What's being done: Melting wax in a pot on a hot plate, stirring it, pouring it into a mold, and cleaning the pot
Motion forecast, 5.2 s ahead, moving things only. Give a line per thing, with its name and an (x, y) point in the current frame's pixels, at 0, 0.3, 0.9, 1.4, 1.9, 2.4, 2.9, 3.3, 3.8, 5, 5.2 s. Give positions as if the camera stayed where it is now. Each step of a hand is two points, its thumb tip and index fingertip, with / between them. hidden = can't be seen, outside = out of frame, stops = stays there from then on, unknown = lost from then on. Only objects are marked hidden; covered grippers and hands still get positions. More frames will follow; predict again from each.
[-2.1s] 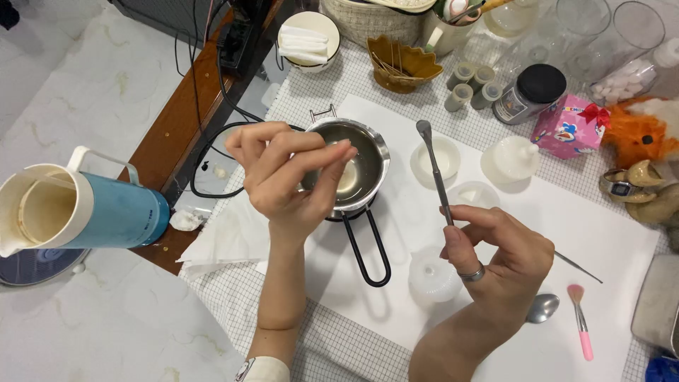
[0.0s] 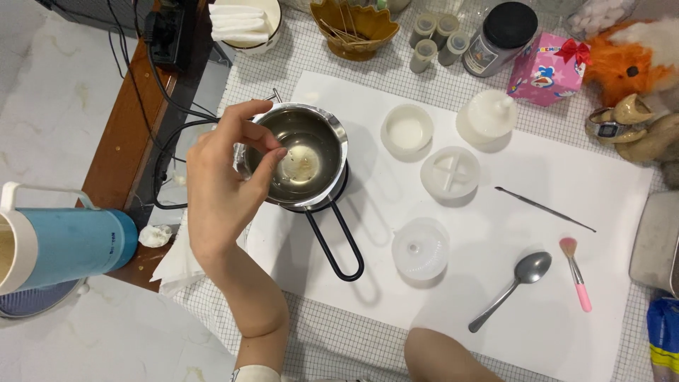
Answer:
double-ended metal stirring spatula: hidden (552, 257) (373, 200) (383, 200) (381, 201) (347, 196) (333, 213) (327, 217) (326, 227) (351, 204) (350, 202)
left hand: (275, 150)/(272, 111) (248, 134)/(254, 110) (288, 171)/(277, 167) (287, 161)/(284, 174) (315, 180)/(296, 147) (314, 174)/(351, 158) (312, 181)/(348, 187) (300, 188)/(339, 201) (291, 184)/(329, 204) (312, 154)/(308, 160) (302, 151)/(303, 160)
right hand: outside (552, 283)/(566, 269) (380, 209)/(378, 204) (391, 210)/(389, 205) (392, 210)/(390, 204) (369, 225)/(371, 218) (352, 236)/(355, 236) (351, 246)/(349, 244) (343, 250)/(340, 249) (365, 237)/(353, 222) (363, 236)/(353, 223)

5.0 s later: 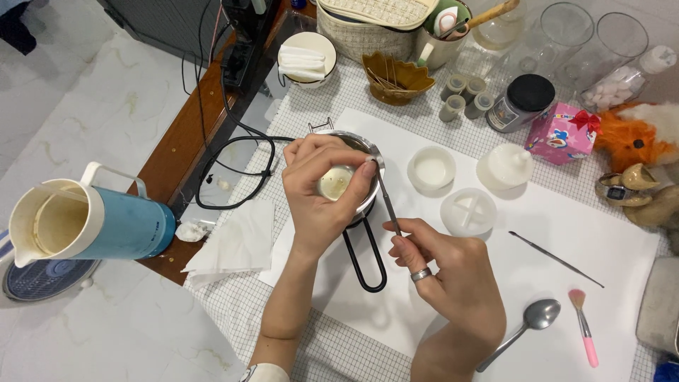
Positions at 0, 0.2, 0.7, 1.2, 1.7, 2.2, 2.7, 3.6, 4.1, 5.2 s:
double-ended metal stirring spatula: (390, 212) (389, 211) (410, 196) (431, 186) (423, 181) (389, 184) (350, 193) (346, 183) (346, 182) (359, 182)
left hand: (374, 161)/(368, 166) (365, 158)/(363, 166) (332, 148)/(332, 157) (327, 157)/(303, 191) (310, 166)/(323, 160) (320, 160)/(316, 163) (292, 148)/(305, 139) (305, 149)/(310, 142) stops
right hand: (399, 242)/(389, 229) (397, 242)/(389, 230) (418, 225)/(407, 210) (431, 214)/(426, 196) (439, 213)/(421, 183) (391, 182)/(388, 181) (352, 188)/(343, 190) (347, 180)/(338, 180) (349, 178)/(341, 182) (364, 171)/(354, 182)

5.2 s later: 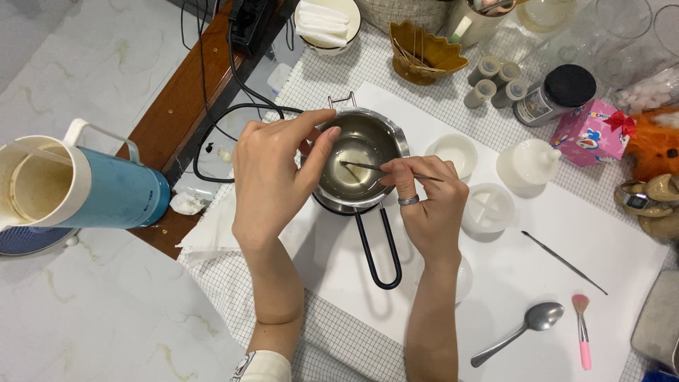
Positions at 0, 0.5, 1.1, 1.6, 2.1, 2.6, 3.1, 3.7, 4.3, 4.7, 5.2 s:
double-ended metal stirring spatula: (390, 171) (396, 168) (402, 166) (404, 166) (395, 166) (413, 173) (407, 166) (400, 163) (401, 164) (400, 162) (397, 157)
right hand: (399, 158)/(384, 169) (405, 153)/(390, 167) (410, 150)/(398, 168) (412, 149)/(404, 166) (400, 153)/(399, 169) (420, 150)/(414, 175) (412, 151)/(410, 167) (405, 152)/(403, 169) (406, 153)/(403, 168) (405, 152)/(403, 158) (402, 152)/(415, 135)

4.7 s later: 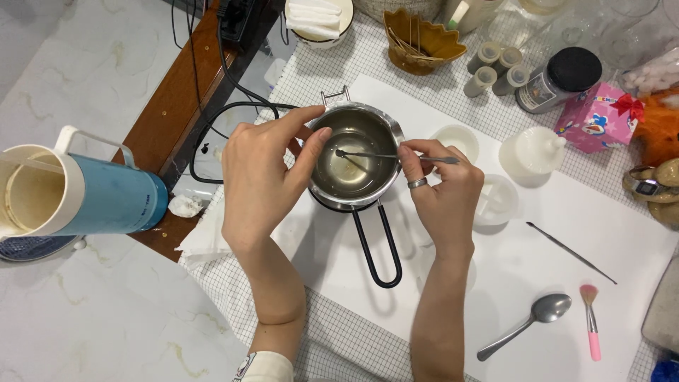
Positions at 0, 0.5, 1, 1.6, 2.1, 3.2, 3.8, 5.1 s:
double-ended metal stirring spatula: (397, 157) (393, 152) (393, 152) (390, 152) (395, 156) (483, 198) (533, 319) (491, 329)
left hand: (327, 131)/(325, 115) (324, 132)/(322, 115) (320, 127)/(318, 116) (319, 127)/(315, 117) (315, 127)/(315, 115) (345, 262)/(368, 272) (448, 301)/(431, 255) (438, 271)/(430, 242)
right hand: (401, 147)/(400, 153) (399, 147)/(411, 128) (403, 149)/(411, 136) (403, 155)/(411, 141) (412, 147)/(408, 143) (524, 206)/(494, 191) (575, 352)/(536, 322) (483, 333)/(476, 314)

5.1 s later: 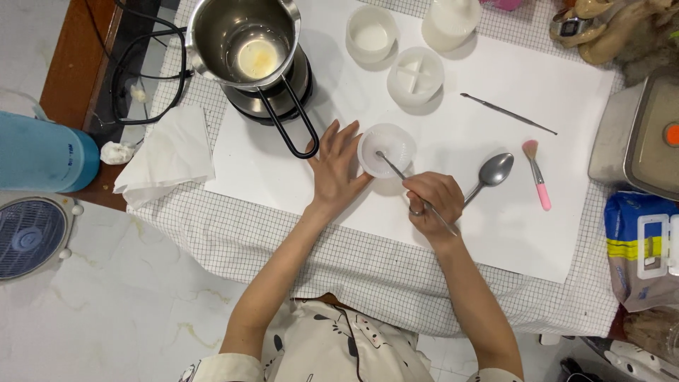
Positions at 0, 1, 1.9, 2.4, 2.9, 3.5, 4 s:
double-ended metal stirring spatula: (416, 191) (414, 187) (414, 186) (413, 188) (425, 196) (419, 203) (474, 186)
left hand: (377, 167)/(364, 141) (377, 168)/(366, 140) (375, 169)/(366, 140) (378, 168)/(367, 140) (376, 170)/(366, 140) (378, 170)/(367, 140) (276, 180)/(307, 130)
right hand: (407, 195)/(404, 184) (404, 187)/(398, 178) (399, 183)/(399, 176) (395, 177)/(394, 168) (406, 191)/(399, 170) (399, 190)/(393, 174) (462, 177)/(446, 154)

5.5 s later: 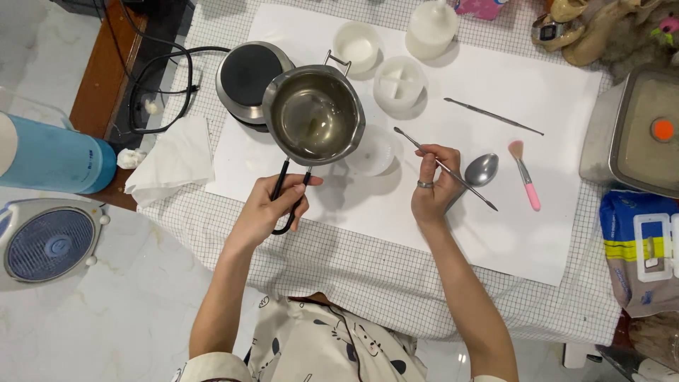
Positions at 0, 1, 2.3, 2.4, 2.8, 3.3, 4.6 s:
double-ended metal stirring spatula: (445, 168) (422, 176) stops
steel melting pot with black handle: (314, 115) (320, 119) (332, 122) (334, 123) (337, 124) stops
left hand: (303, 190)/(321, 183) (308, 193)/(320, 185) (314, 192)/(322, 182) stops
right hand: (430, 153)/(421, 149) (406, 161)/(397, 160) stops

